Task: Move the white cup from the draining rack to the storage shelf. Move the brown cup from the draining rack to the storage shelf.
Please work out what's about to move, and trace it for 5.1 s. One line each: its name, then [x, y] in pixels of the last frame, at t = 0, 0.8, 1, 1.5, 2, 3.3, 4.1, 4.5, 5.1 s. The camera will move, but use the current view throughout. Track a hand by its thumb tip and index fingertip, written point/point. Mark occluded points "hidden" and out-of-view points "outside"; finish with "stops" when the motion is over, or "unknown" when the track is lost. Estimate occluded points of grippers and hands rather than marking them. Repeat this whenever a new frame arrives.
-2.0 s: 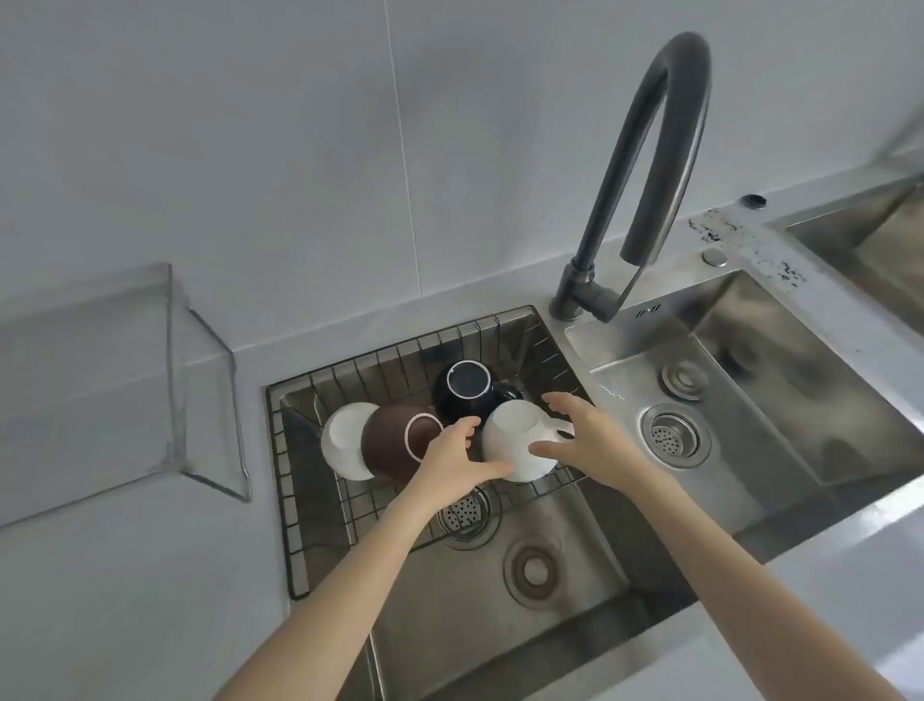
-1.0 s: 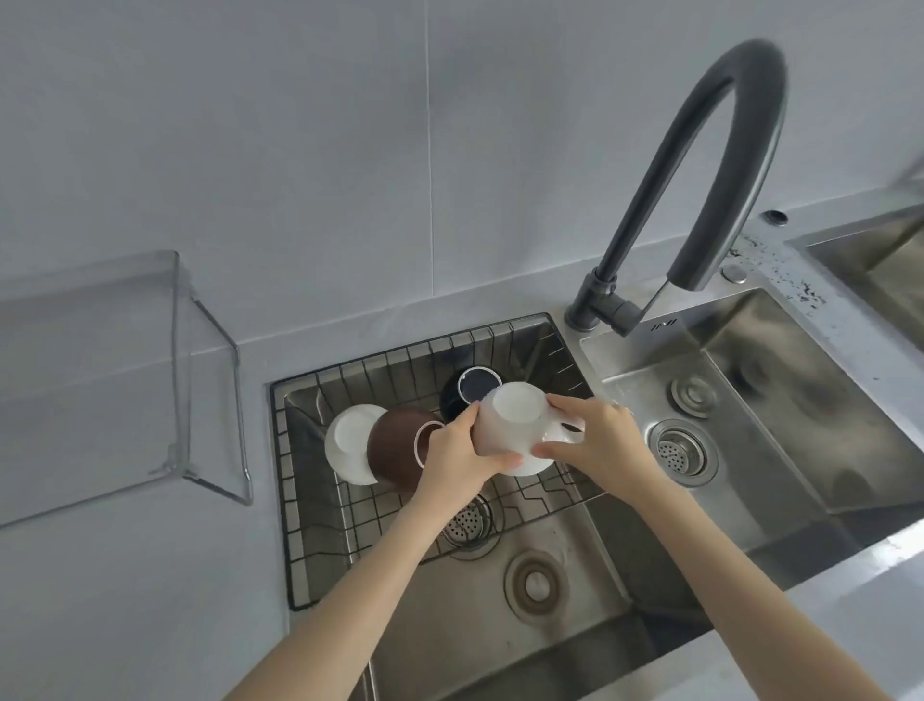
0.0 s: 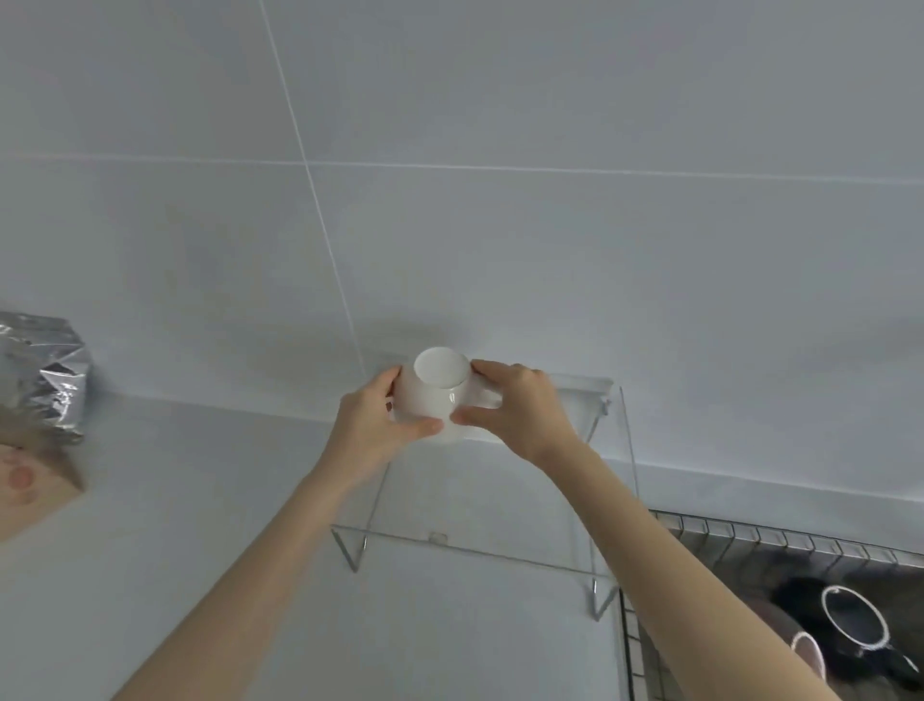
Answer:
white ceramic cup: [437, 390] [413, 388] [413, 389] [410, 391] [421, 388] [408, 391] stops
brown ceramic cup: [787, 639] [787, 639] [787, 639] [787, 639] [787, 639] [769, 655] [628, 395] [559, 406] [560, 412]
left hand: [444, 428]/[419, 374] [404, 414]/[398, 359] [404, 415]/[396, 359] [411, 428]/[393, 378] [429, 419]/[396, 367] [759, 692]/[772, 587] [644, 448]/[620, 364] [565, 447]/[558, 379] [566, 449]/[558, 384]
right hand: [450, 413]/[465, 380] [413, 404]/[435, 392] [413, 404]/[437, 392] [410, 404]/[432, 384] [462, 391]/[479, 343] outside [699, 423]/[698, 427] [612, 420]/[618, 426] [601, 421]/[612, 428]

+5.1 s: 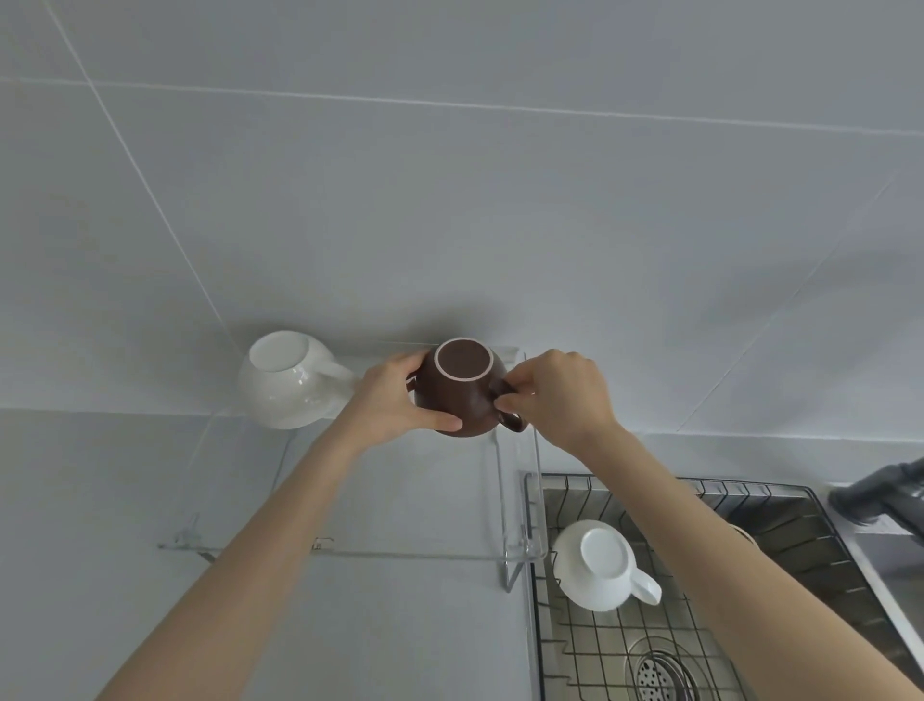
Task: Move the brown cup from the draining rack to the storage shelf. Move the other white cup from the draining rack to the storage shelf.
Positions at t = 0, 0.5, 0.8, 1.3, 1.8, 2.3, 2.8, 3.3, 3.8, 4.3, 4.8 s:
white ceramic cup: [595, 565] [595, 565] [595, 565] [611, 564] [611, 567] [679, 505] [321, 451] [257, 478] [250, 475] [252, 478] [240, 477]
left hand: [465, 429]/[458, 357] [473, 419]/[443, 338] [650, 511]/[647, 434] [603, 602]/[589, 508] [615, 604]/[592, 513] [687, 560]/[643, 423] [308, 524]/[300, 411] [225, 544]/[230, 442] [213, 545]/[227, 434] [233, 538]/[221, 398] [702, 603]/[678, 502]
right hand: [502, 395]/[515, 401] [535, 378]/[529, 359] [671, 474]/[656, 457] [649, 600]/[643, 571] [649, 588]/[644, 569] [745, 528]/[752, 510] [368, 468]/[366, 451] [285, 492]/[294, 475] [275, 496]/[283, 480] [325, 484]/[339, 426] [766, 498]/[761, 456]

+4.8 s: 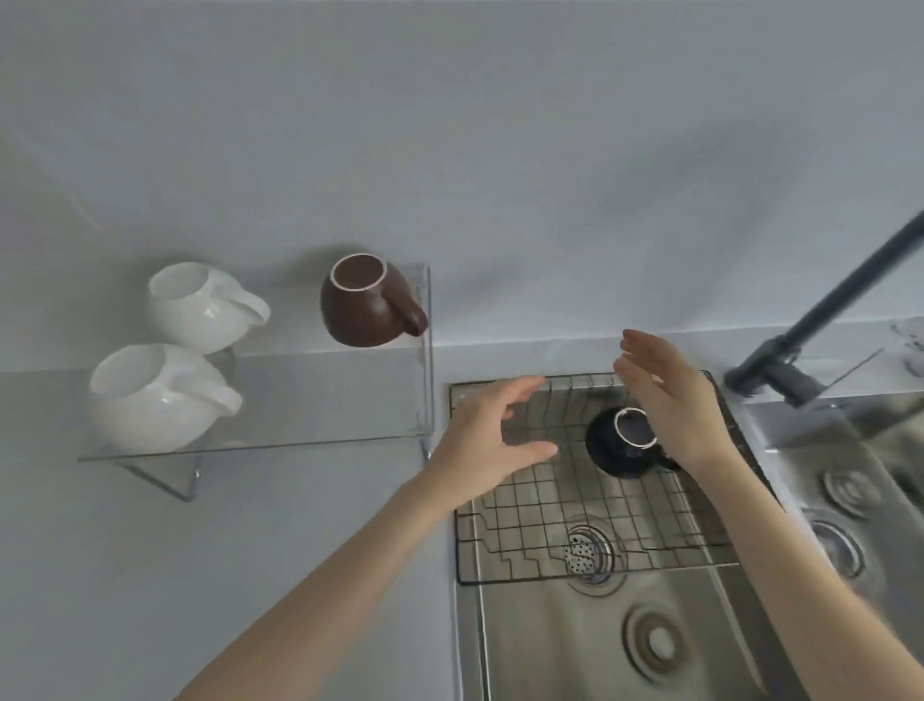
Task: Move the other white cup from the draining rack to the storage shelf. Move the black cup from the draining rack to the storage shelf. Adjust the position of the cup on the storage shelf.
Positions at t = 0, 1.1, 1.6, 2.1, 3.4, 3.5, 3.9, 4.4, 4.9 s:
brown ceramic cup: [367, 301] [367, 301] [367, 301] [367, 301] [367, 301] [367, 301] [359, 296] [351, 296] [342, 297]
black ceramic cup: [624, 441] [628, 435] [560, 343] [343, 364] [335, 382] stops
left hand: [559, 449]/[546, 373] [628, 472]/[599, 407] [571, 398]/[532, 315] [345, 425]/[318, 340] [278, 265]/[305, 278] [277, 255]/[314, 277] [286, 275]/[321, 277] [276, 291]/[319, 295] [158, 233]/[230, 244]
right hand: [618, 360]/[621, 328] [672, 452]/[662, 435] [626, 345]/[608, 325] [415, 362]/[397, 345] [430, 310]/[432, 285] [414, 311]/[421, 291] [433, 302]/[410, 293] [444, 274]/[413, 278] [372, 232]/[349, 224]

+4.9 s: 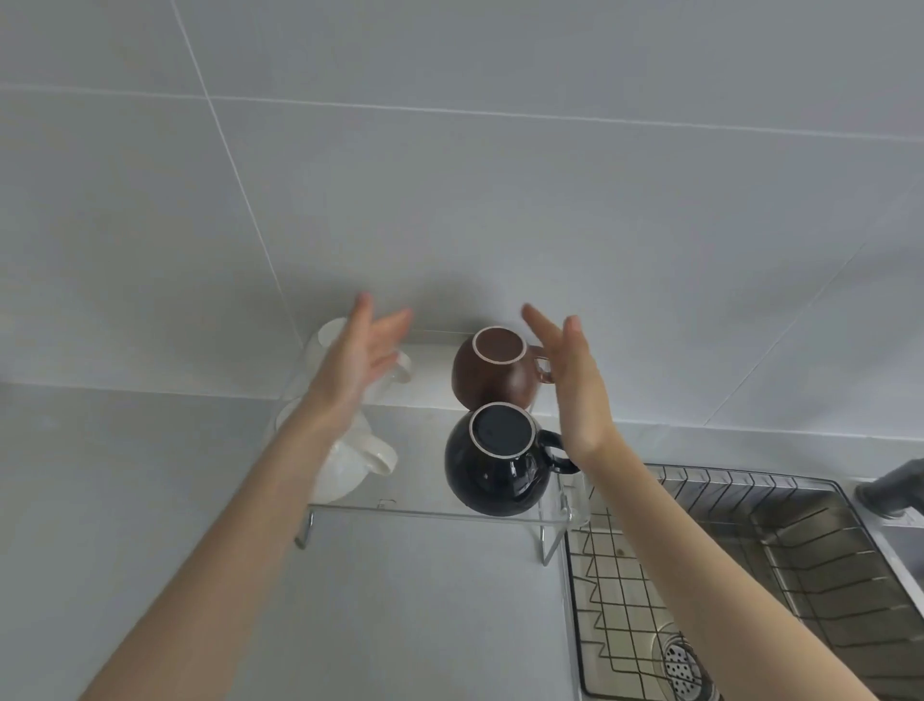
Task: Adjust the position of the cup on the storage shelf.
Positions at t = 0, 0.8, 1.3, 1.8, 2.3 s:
white ceramic cup: [331, 347] [346, 360] [338, 361] stops
white ceramic cup: [336, 460] [336, 460] [336, 460] [318, 447] [315, 449]
left hand: [364, 298]/[405, 310] [292, 304]/[346, 319] [229, 350]/[280, 361] [229, 437]/[271, 419] [246, 421]/[295, 446]
right hand: [564, 320]/[526, 305] [426, 336]/[401, 349] [415, 409]/[407, 392] [394, 444]/[387, 428] [397, 439]/[392, 424]

